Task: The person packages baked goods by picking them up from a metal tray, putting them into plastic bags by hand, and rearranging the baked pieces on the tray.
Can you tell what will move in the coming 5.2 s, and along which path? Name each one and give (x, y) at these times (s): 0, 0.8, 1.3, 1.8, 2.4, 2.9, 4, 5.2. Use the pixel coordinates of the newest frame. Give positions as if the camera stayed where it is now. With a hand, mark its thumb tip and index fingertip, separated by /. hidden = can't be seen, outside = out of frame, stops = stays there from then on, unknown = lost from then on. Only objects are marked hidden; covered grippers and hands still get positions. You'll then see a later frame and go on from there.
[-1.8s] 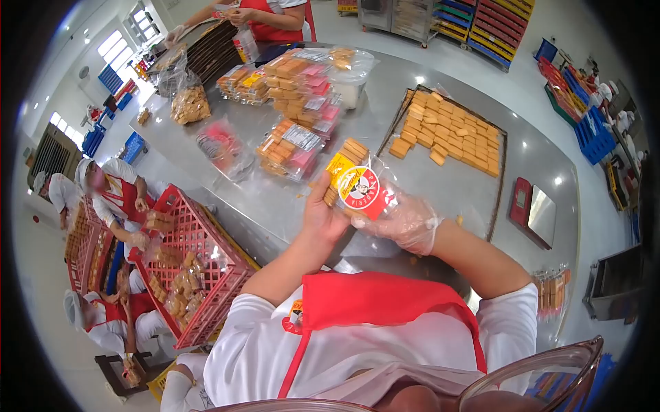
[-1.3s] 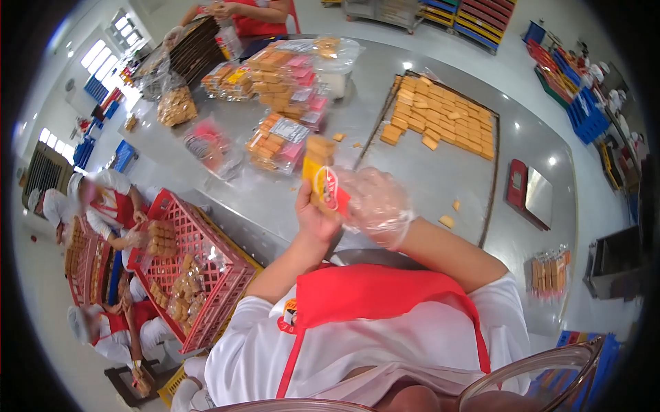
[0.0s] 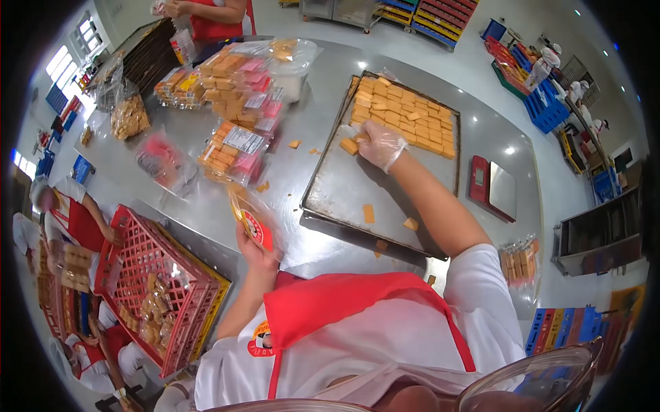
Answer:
clear biscuit bag with red and yellow label: (253, 219) (247, 217) (241, 207) (272, 176) (297, 187) (297, 178) (295, 179) (266, 174)
handful of golden biscuits: hidden (401, 136) (414, 137) (360, 171) (355, 164) (349, 164) (350, 159) (436, 140)
left hand: (240, 227)/(252, 210) (234, 230)/(248, 212) (221, 217)/(234, 190) (248, 189)/(260, 166) (282, 207)/(277, 171) (275, 196)/(275, 166) (287, 204)/(284, 171) (250, 196)/(259, 169)
right hand: (364, 141)/(365, 134) (397, 144)/(400, 130) (407, 145)/(418, 132) (364, 184)/(365, 150) (352, 185)/(365, 150) (350, 190)/(350, 155) (343, 183)/(356, 142) (425, 156)/(437, 135)

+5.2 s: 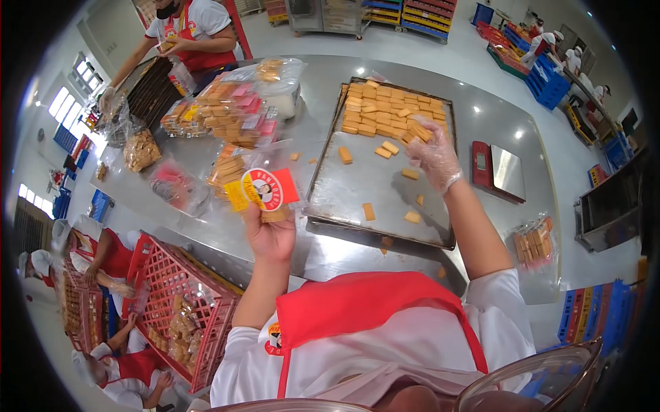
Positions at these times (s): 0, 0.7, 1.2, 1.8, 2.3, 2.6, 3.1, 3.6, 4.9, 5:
clear biscuit bag with red and yellow label: (262, 185) (275, 188) (282, 188) (287, 188) (288, 184) (291, 185) (315, 218) (317, 229) (312, 224) (312, 225)
handful of golden biscuits: (419, 130) (325, 187) (318, 162) (311, 156) (303, 153) (299, 155) (309, 187) (308, 204) (298, 199) (298, 200)
left hand: (249, 206)/(256, 182) (256, 207)/(266, 180) (277, 212)/(274, 180) (283, 213)/(281, 182) (281, 210)/(285, 182) (288, 209)/(288, 183) (273, 207)/(276, 181) (294, 215)/(281, 192) (285, 210)/(271, 189) (296, 214)/(272, 190)
right hand: (411, 148)/(420, 126) (332, 199)/(320, 172) (339, 172)/(327, 147) (333, 171)/(322, 136) (329, 181)/(315, 138) (320, 187)/(313, 142) (339, 208)/(325, 180) (338, 229)/(323, 226) (337, 235)/(327, 219) (336, 236)/(327, 216)

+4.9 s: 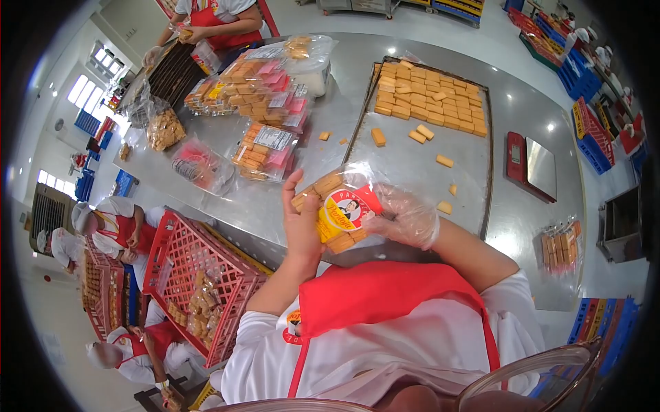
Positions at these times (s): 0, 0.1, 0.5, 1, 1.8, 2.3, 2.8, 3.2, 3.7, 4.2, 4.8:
clear biscuit bag with red and yellow label: (341, 211) (342, 212) (346, 217) (347, 231) (337, 187) (363, 228) (368, 240) (370, 204) (364, 219) (347, 243) (350, 189)
left hand: (314, 196)/(299, 172) (325, 200)/(301, 173) (339, 216)/(305, 175) (299, 204)/(352, 201) (326, 203)/(280, 171) (340, 213)/(348, 200) (345, 216)/(346, 221) (364, 244)/(361, 222) (329, 212)/(332, 195) (358, 208)/(357, 212) (315, 203)/(315, 163)
right hand: (368, 226)/(358, 207) (367, 226)/(358, 204) (367, 218)/(356, 196) (388, 223)/(372, 223) (373, 211)/(365, 201) (382, 217)/(377, 215) (384, 241)/(380, 235) (398, 171)/(382, 184) (385, 205)/(379, 193) (363, 239)/(351, 227) (382, 167)/(370, 160)

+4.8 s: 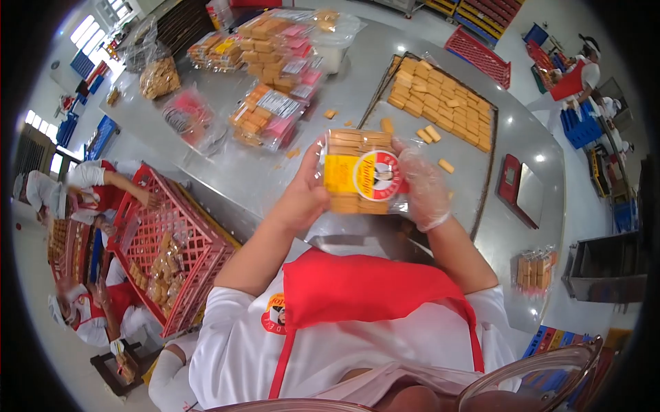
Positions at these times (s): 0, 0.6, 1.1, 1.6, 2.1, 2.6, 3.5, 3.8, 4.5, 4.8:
clear biscuit bag with red and yellow label: (363, 173) (364, 161) (352, 183) (437, 144) (535, 208) (539, 211) (525, 172) (352, 93) (261, 114) (261, 114)
left hand: (327, 180)/(329, 138) (314, 159)/(322, 129) (334, 185)/(321, 138) (299, 174)/(291, 134) (291, 191)/(288, 176) (304, 202)/(304, 186) (274, 187)/(267, 175) (263, 160)/(247, 144) (265, 164)/(248, 146) (258, 163)/(246, 148)
right hand: (403, 158)/(386, 149) (394, 178)/(387, 178) (397, 186)/(382, 187) (483, 161)/(467, 161) (539, 228)/(529, 227) (532, 227)/(518, 234) (540, 181)/(535, 174) (385, 92)/(375, 94) (340, 130)/(338, 131) (524, 190)/(521, 190)

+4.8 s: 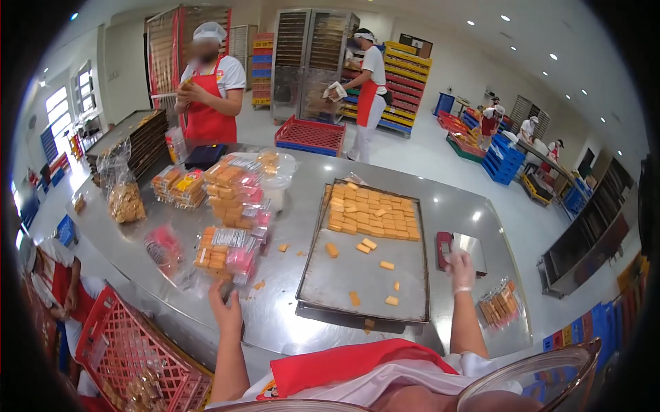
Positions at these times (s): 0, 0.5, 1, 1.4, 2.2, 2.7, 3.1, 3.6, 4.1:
left hand: (234, 294)/(223, 282) (253, 291)/(248, 280) outside/(443, 385) outside/(371, 357) (273, 291)/(275, 288) (276, 292)/(274, 295) (276, 292)/(278, 297) (275, 290)/(275, 294) (298, 272)/(292, 270)
right hand: (455, 253)/(453, 255) (465, 275)/(463, 279) (476, 275)/(473, 275) (474, 274)/(472, 275) (454, 281)/(453, 282) (460, 280)/(457, 281) (462, 278)/(460, 278) (456, 278)/(455, 278) (423, 266)/(426, 260)

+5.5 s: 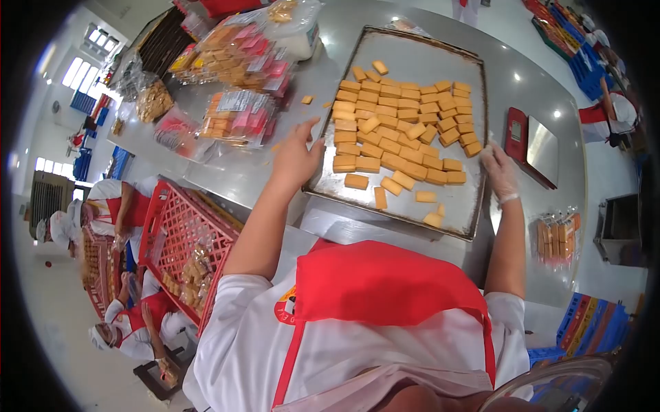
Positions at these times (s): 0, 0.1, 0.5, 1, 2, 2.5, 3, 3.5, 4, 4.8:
golden rectangular biscuit: (344, 126) (344, 126) (353, 122) (356, 121) (330, 172) (338, 180) stops
golden rectangular biscuit: hidden hidden hidden hidden hidden hidden (366, 114) (366, 113) (360, 106) (332, 185)
left hand: (320, 142)/(319, 132) (320, 126)/(323, 116) (347, 123)/(348, 119) (346, 124)/(353, 114) (317, 158)/(325, 146) (371, 115)/(376, 112) (371, 116)/(373, 109) (367, 115)/(370, 101) (360, 114)/(369, 102) (393, 109)/(392, 105)
right hand: (485, 155)/(490, 144) (495, 154)/(497, 146) (504, 161)/(504, 152) (500, 160)/(499, 153) stops

